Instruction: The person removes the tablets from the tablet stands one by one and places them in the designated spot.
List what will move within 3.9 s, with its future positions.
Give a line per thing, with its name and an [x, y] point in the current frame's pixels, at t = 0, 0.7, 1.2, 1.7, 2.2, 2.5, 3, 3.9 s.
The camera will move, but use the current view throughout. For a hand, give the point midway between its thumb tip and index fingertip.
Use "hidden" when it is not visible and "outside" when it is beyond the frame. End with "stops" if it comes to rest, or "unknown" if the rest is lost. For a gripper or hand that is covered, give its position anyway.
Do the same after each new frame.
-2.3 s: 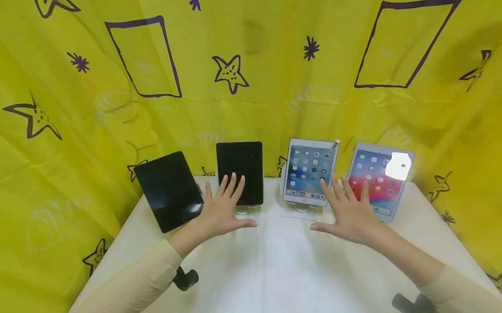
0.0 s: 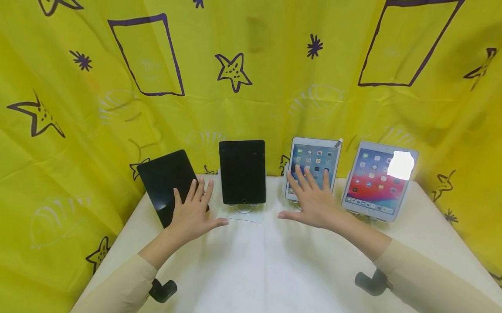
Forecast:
right hand: [287, 193] [278, 187] [268, 182] [255, 183] [238, 182] unknown

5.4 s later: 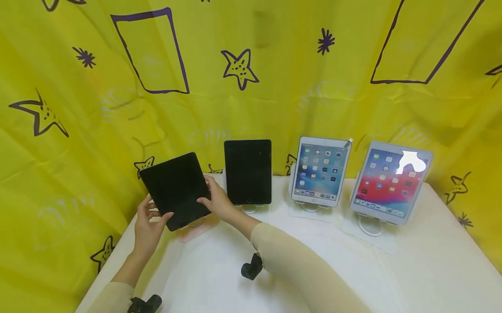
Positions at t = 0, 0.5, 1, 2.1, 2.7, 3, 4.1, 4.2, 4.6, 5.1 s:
black tablet: [177, 190] [171, 187] [167, 186] [179, 195] [195, 206] [204, 215] [217, 250] [218, 251] [218, 259] [212, 260]
left hand: [164, 206] [158, 202] [152, 203] [159, 206] [174, 210] [183, 218] [201, 248] [202, 249] [203, 257] [198, 258]
right hand: [202, 188] [200, 185] [198, 183] [210, 193] [225, 203] [232, 213] [244, 247] [244, 249] [245, 256] [239, 257]

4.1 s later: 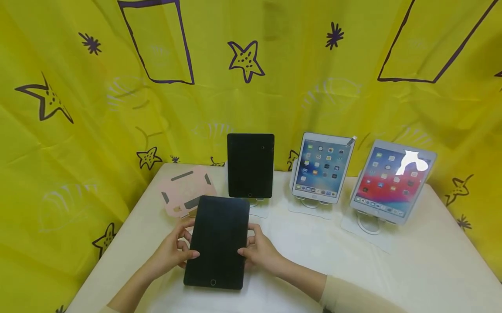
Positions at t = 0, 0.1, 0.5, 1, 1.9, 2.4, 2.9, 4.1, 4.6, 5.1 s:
black tablet: [218, 242] [218, 243] [217, 250] [212, 250] [205, 241] [200, 240] [205, 242] stops
left hand: [202, 239] [202, 240] [203, 248] [198, 249] [189, 246] [184, 244] [189, 231] [212, 207] [217, 191] [223, 179]
right hand: [244, 240] [244, 241] [244, 248] [238, 250] [229, 242] [226, 240] [230, 235] [251, 207] [262, 195] [271, 184]

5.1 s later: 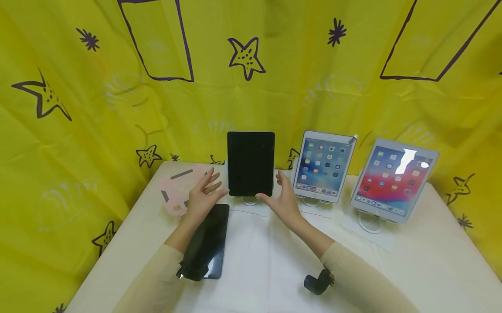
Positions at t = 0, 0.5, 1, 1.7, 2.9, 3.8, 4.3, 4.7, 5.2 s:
black tablet: [251, 164] [251, 164] [251, 164] [251, 164] [252, 167] [253, 180] [252, 190] [253, 199] [254, 212]
left hand: [223, 178] [225, 168] [231, 163] [237, 167] [237, 170] [235, 183] [232, 193] [235, 201] [237, 211]
right hand: [272, 182] [273, 174] [270, 170] [269, 170] [275, 171] [278, 182] [280, 193] [280, 201] [280, 211]

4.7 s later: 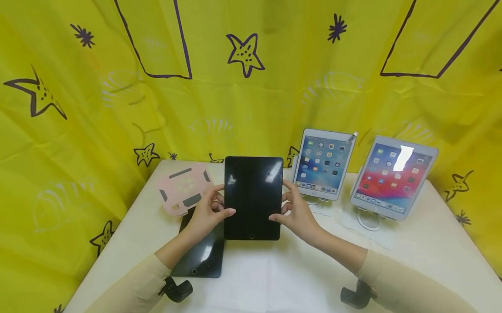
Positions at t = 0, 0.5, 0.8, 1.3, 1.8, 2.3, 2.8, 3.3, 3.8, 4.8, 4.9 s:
black tablet: [253, 198] [254, 210] [254, 216] [255, 223] [257, 230] [256, 239] [255, 240] [254, 240] [259, 239] stops
left hand: [234, 200] [236, 210] [236, 217] [238, 222] [239, 229] [239, 235] [238, 236] [240, 232] [245, 225] [264, 202] [264, 199]
right hand: [280, 200] [280, 210] [278, 216] [279, 222] [280, 231] [278, 238] [277, 237] [275, 238] [279, 231] [302, 202] [304, 201]

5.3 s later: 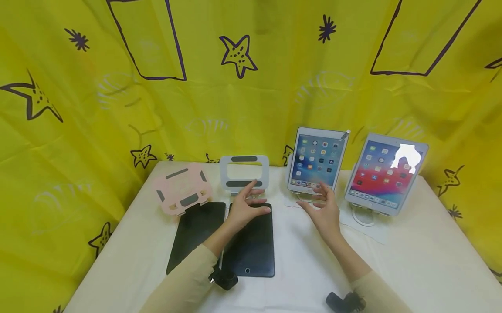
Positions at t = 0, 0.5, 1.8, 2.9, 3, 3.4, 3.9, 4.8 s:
white tablet with blue screen: [317, 162] [317, 162] [317, 162] [319, 164] [319, 163] [318, 164] [317, 165] [315, 183]
left hand: [267, 193] [283, 180] [296, 162] [302, 165] [303, 166] [301, 165] [300, 168] [298, 186]
right hand: [313, 191] [329, 183] [338, 168] [336, 171] [337, 171] [338, 169] [337, 172] [339, 187]

